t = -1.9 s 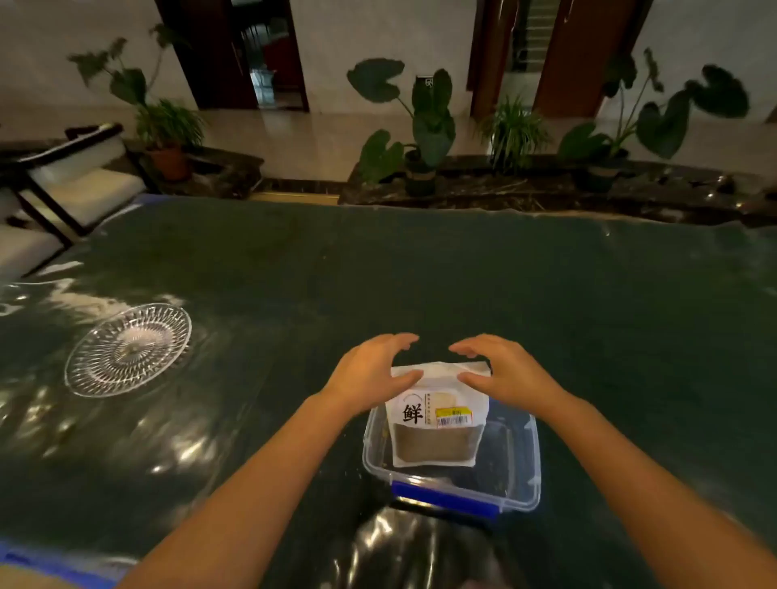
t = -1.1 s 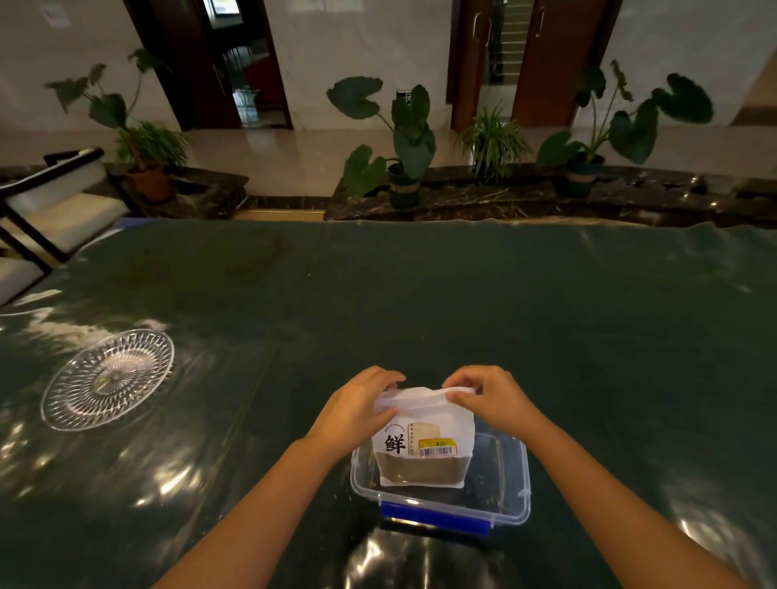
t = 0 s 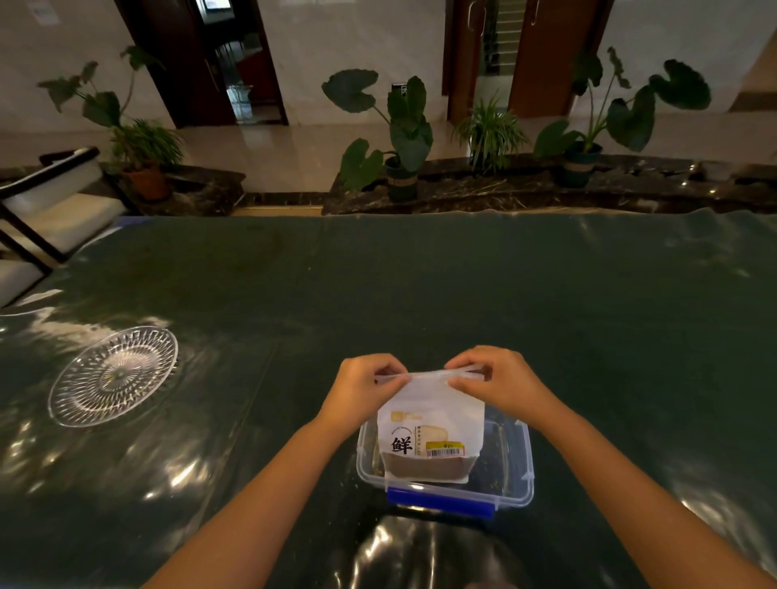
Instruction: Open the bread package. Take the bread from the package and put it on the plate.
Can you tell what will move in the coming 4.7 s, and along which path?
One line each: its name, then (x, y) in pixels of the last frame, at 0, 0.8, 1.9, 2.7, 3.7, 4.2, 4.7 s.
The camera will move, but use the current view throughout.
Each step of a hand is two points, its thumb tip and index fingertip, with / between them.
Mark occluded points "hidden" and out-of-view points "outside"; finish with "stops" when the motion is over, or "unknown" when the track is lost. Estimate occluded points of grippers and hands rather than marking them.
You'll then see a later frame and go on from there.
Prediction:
white paper bread bag: (430, 426) (432, 410) (437, 422) (431, 421) (424, 427) (432, 418) (427, 410)
pair of bread slices with notched top: hidden (428, 409) (428, 409) (428, 409) (414, 407) (419, 394) (459, 354)
left hand: (409, 379)/(412, 376) (415, 438)/(423, 427) (432, 373)/(405, 366) (387, 404)/(394, 404) (393, 399)/(399, 399) (391, 388)/(395, 390) (398, 359)/(396, 315)
right hand: (451, 378)/(444, 372) (452, 339)/(447, 343) (441, 434)/(427, 408) (418, 421)/(408, 411) (415, 413)/(423, 411) (421, 401)/(444, 397) (472, 345)/(459, 337)

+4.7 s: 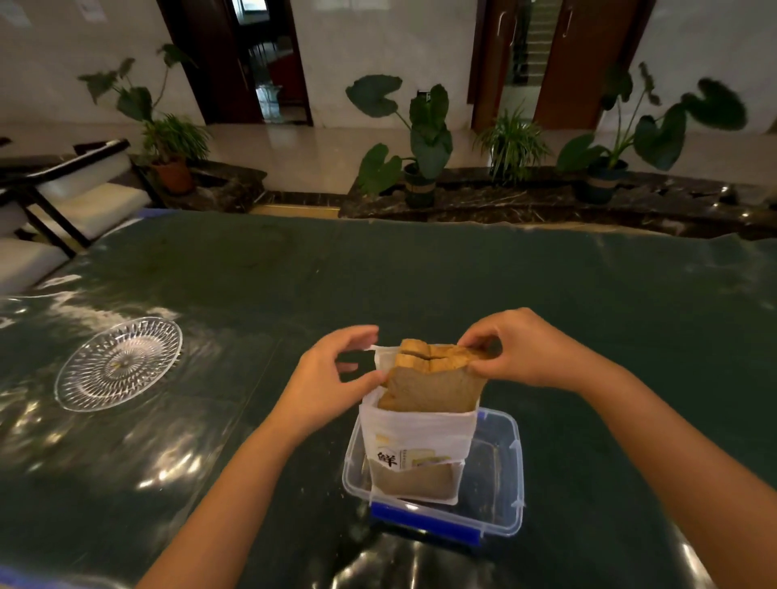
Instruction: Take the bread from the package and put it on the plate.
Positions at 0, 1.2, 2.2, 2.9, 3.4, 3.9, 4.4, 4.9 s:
pair of bread slices with notched top: (432, 381) (70, 407) outside (115, 317) (126, 318) (118, 319) (127, 333) (128, 336)
left hand: (386, 374)/(387, 329) (114, 393)/(109, 364) (23, 340)/(28, 321) (121, 322)/(128, 313) (129, 317)/(134, 316) (119, 322)/(125, 314) (118, 337)/(122, 328) (115, 337)/(122, 331)
right hand: (463, 365)/(450, 356) (196, 361)/(201, 332) (83, 330)/(93, 313) (153, 321)/(165, 315) (162, 320)/(170, 321) (147, 329)/(150, 321) (149, 345)/(157, 338) (145, 341)/(157, 334)

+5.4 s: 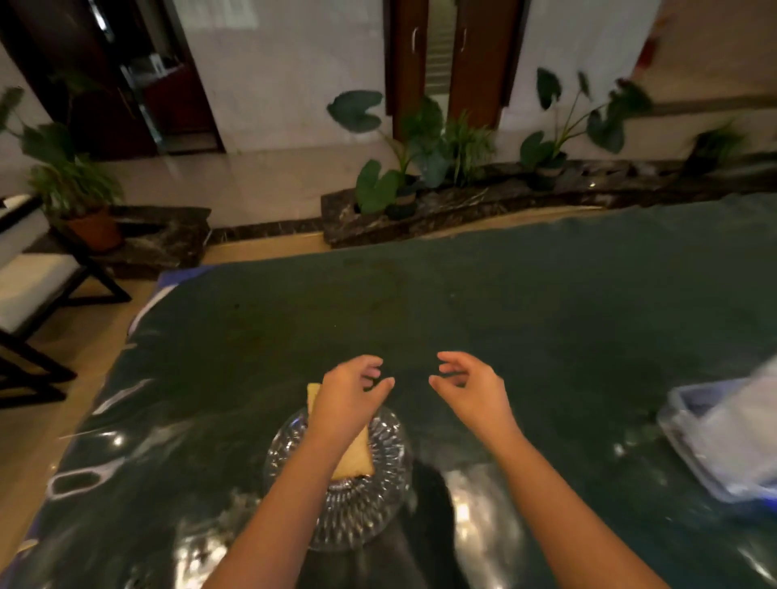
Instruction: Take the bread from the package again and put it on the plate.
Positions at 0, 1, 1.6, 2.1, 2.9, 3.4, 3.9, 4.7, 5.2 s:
white paper bread bag: (743, 431) (743, 431) (758, 411) (756, 419) outside outside outside outside outside
left hand: (391, 378)/(382, 360) outside outside outside outside outside outside outside outside
right hand: (428, 378)/(436, 357) outside outside outside outside unknown

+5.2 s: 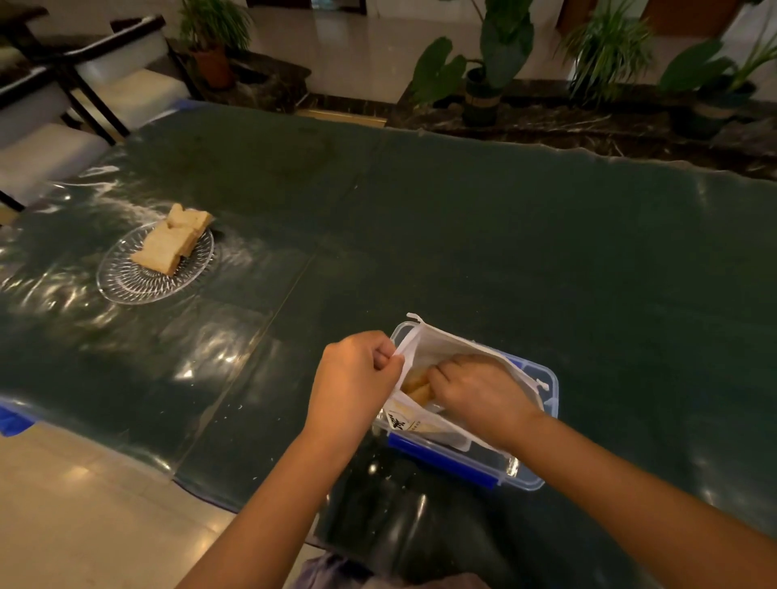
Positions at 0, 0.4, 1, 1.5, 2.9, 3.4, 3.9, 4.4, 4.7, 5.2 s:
pair of square bread slices: (424, 389) (475, 348) (519, 278) (368, 233) outside (29, 201) (90, 229) (94, 231) (88, 227) (85, 227)
left hand: (395, 360)/(397, 370) (407, 342)/(407, 321) (462, 262)/(472, 247) (336, 226)/(337, 216) outside/(1, 168) (87, 228)/(81, 217) (136, 259)/(139, 245) (135, 258)/(135, 240) (127, 248)/(130, 238) (131, 251)/(135, 243)
right hand: (438, 410)/(424, 383) (497, 322)/(484, 325) (521, 254)/(523, 201) (417, 227)/(423, 187) (53, 176)/(55, 155) (117, 234)/(130, 222) (159, 260)/(161, 243) (159, 256)/(171, 247) (157, 258)/(170, 251) (144, 258)/(159, 247)

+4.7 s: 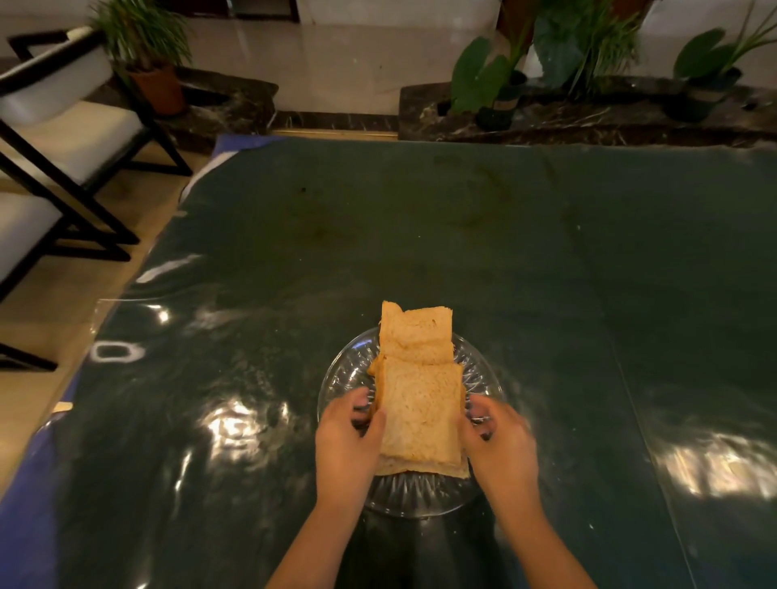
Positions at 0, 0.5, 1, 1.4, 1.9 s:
pair of square bread slices: (420, 417) (414, 416) (420, 447) (419, 454) (419, 458)
left hand: (383, 408)/(375, 387) (392, 411)/(384, 393) (387, 456)/(385, 438) (381, 456)/(377, 449) (382, 456)/(382, 446)
right hand: (453, 415)/(461, 395) (432, 421)/(447, 394) (448, 454)/(458, 437) (454, 459)/(469, 431) (453, 455)/(462, 426)

